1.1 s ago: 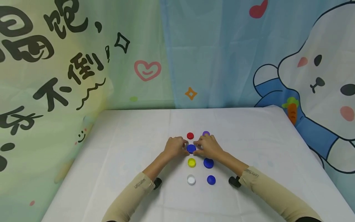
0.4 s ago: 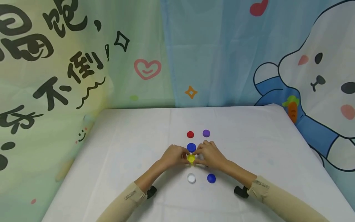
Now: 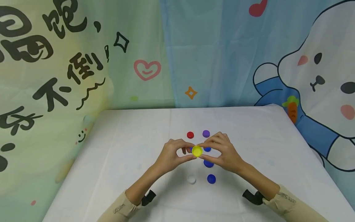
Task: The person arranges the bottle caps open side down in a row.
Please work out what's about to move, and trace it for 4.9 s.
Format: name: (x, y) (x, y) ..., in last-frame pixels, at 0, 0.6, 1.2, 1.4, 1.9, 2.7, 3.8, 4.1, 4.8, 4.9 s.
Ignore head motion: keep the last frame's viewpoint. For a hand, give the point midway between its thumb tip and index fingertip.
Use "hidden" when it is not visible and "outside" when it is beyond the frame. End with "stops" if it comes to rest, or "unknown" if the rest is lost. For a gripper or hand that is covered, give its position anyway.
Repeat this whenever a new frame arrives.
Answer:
yellow bottle cap: (197, 151) (198, 153) (198, 149) (199, 150) (198, 150) (191, 162) stops
white bottle cap: (191, 179) (191, 179) (191, 179) (191, 179) (191, 179) (191, 179) (192, 179) (193, 171) (199, 161) (198, 161)
left hand: (199, 151) (198, 151) (199, 148) (200, 150) (199, 149) (193, 160) (193, 176) (195, 169) (199, 158) (199, 159)
right hand: (203, 151) (205, 152) (206, 148) (205, 149) (204, 148) (196, 160) (198, 176) (199, 169) (205, 160) (204, 160)

